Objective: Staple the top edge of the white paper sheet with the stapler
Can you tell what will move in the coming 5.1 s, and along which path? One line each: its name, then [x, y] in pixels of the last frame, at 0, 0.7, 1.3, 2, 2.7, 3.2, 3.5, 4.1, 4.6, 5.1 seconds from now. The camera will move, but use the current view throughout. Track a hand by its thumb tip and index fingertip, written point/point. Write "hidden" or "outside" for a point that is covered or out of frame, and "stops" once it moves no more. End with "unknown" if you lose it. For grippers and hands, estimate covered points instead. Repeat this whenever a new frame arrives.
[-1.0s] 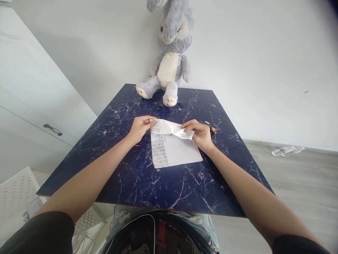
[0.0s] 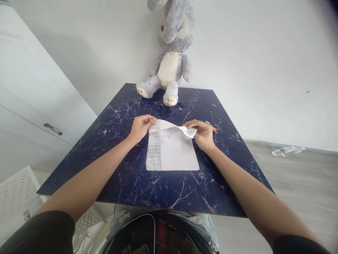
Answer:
white printed paper sheet: [172, 147] [172, 148] [176, 147] [177, 145] [177, 142] [176, 143] [177, 142] [173, 143] [163, 153] [166, 150]
black stapler with orange button: [213, 129] [213, 129] [213, 129] [213, 129] [213, 129] [213, 129] [213, 129] [213, 129] [213, 129] [204, 122]
left hand: [157, 119]/[157, 122] [156, 122]/[161, 124] [164, 129]/[164, 125] [164, 135]/[165, 129] [166, 141]/[167, 134] [164, 139]/[166, 135] [161, 139]/[165, 135] [165, 137]/[164, 133] [161, 131]/[165, 125] [170, 145]/[176, 136]
right hand: [186, 130]/[187, 129] [189, 123]/[190, 122] [192, 121]/[191, 119] [194, 120]/[194, 120] [198, 119]/[198, 119] [197, 119]/[198, 119] [199, 119]/[199, 119] [195, 120]/[196, 120] [183, 127]/[182, 125] [190, 126]/[197, 126]

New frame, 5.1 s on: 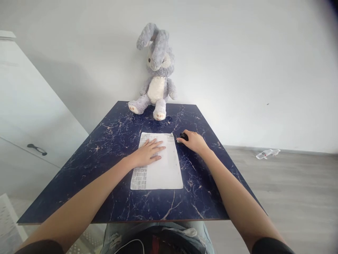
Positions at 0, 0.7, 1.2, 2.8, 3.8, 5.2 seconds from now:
white printed paper sheet: [157, 162] [162, 163] [163, 166] [142, 165] [147, 168] [154, 169]
black stapler with orange button: [184, 136] [172, 136] [159, 150] [139, 152] stops
left hand: [161, 157]/[166, 148] [163, 154]/[165, 146] [148, 143]/[155, 142] [96, 131]/[93, 127] [95, 129]/[92, 127] [146, 140]/[152, 139]
right hand: [178, 138]/[184, 138] [171, 135]/[175, 134] [156, 154]/[160, 149] [133, 132]/[138, 124] [152, 147]/[145, 140] [171, 144]/[170, 146]

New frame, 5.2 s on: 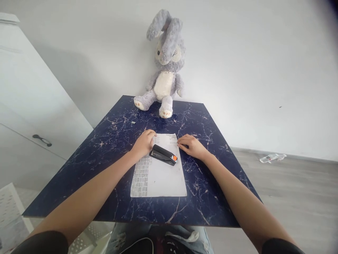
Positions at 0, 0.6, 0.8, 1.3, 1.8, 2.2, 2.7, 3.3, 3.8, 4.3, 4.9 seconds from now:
black stapler with orange button: [164, 155] [159, 154] [160, 157] [162, 155] [180, 136] [175, 139] [170, 142] [168, 138] stops
left hand: [151, 138]/[157, 137] [152, 138]/[155, 134] [151, 138]/[155, 134] [146, 128]/[144, 135] [134, 119]/[132, 131] [140, 120]/[134, 133] [160, 141]/[162, 138] [161, 143]/[159, 138] [163, 147]/[161, 140] [163, 144]/[159, 138] [144, 123]/[159, 133]
right hand: [178, 144]/[176, 146] [161, 158]/[160, 151] [162, 159]/[160, 153] [163, 157]/[160, 149] [178, 136]/[180, 127] [174, 138]/[173, 134] [174, 139]/[167, 136] [178, 132]/[172, 135] [177, 134]/[171, 133] [178, 130]/[168, 138] [182, 130]/[179, 140]

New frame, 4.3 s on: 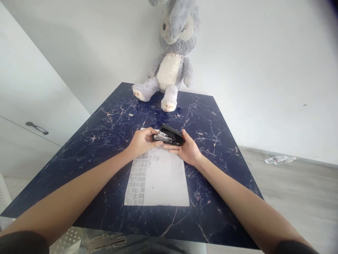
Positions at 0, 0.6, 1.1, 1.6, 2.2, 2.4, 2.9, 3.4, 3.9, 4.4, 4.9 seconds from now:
black stapler with orange button: [169, 136] [172, 138] [172, 136] [167, 131] [162, 139] [164, 139] [169, 138] [163, 153] [160, 157] [162, 155] [162, 155]
small silver staple strip: hidden hidden hidden hidden hidden hidden hidden [144, 123] [160, 130] [174, 137] [193, 132]
left hand: [162, 145]/[158, 136] [141, 118]/[159, 130] [138, 116]/[159, 126] [148, 121]/[156, 125] [152, 125]/[155, 127] [154, 126]/[157, 130] [140, 117]/[143, 122] [147, 125]/[150, 122] [162, 150]/[163, 149] [141, 125]/[144, 123] [130, 127]/[137, 118]
right hand: [181, 129]/[169, 137] [186, 129]/[182, 140] [187, 129]/[180, 138] [178, 137]/[173, 131] [166, 151]/[165, 142] [174, 149]/[168, 141] [172, 144]/[174, 138] [165, 152]/[168, 150] [166, 160]/[160, 152] [178, 140]/[175, 139] [193, 132]/[192, 133]

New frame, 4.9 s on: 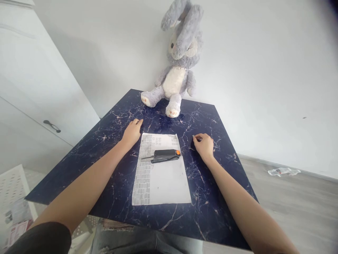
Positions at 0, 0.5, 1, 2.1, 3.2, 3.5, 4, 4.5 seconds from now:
black stapler with orange button: [165, 155] [165, 155] [173, 144] [174, 143] [178, 144] [175, 149] [172, 151] [171, 150]
small silver staple strip: hidden hidden [155, 131] [158, 138] hidden hidden hidden hidden
left hand: [137, 129]/[144, 122] [141, 128]/[144, 129] [157, 130]/[159, 127] [162, 141]/[163, 140] [160, 145]/[164, 139] [161, 152]/[165, 143] [162, 154]/[165, 148] [163, 153]/[164, 149]
right hand: [194, 137]/[193, 138] [175, 150]/[172, 143] [175, 148]/[175, 142] [177, 148]/[177, 142] [176, 149]/[179, 143] [174, 153]/[175, 146] [172, 156]/[172, 148] [172, 156]/[171, 147]

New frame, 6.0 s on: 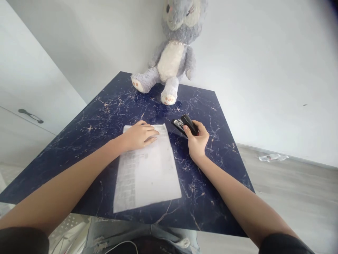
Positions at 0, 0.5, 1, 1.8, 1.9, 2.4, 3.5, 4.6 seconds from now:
white printed paper sheet: [147, 168] [139, 176] [139, 174] [139, 174] [139, 174] [142, 177] stops
black stapler with orange button: [185, 126] [178, 131] [175, 132] [175, 133] [175, 133] [172, 135] [165, 135] [180, 129]
left hand: [158, 140]/[161, 137] [157, 145]/[166, 141] [158, 143]/[161, 135] [159, 149]/[169, 142] [160, 151]/[170, 142] [161, 154]/[172, 143] [162, 155]/[167, 148] [161, 144]/[168, 136]
right hand: [185, 127]/[188, 123] [176, 132]/[178, 127] [173, 134]/[175, 129] [173, 135]/[173, 130] [173, 135]/[173, 130] [172, 135]/[168, 129] [166, 141]/[159, 127] [180, 129]/[181, 123]

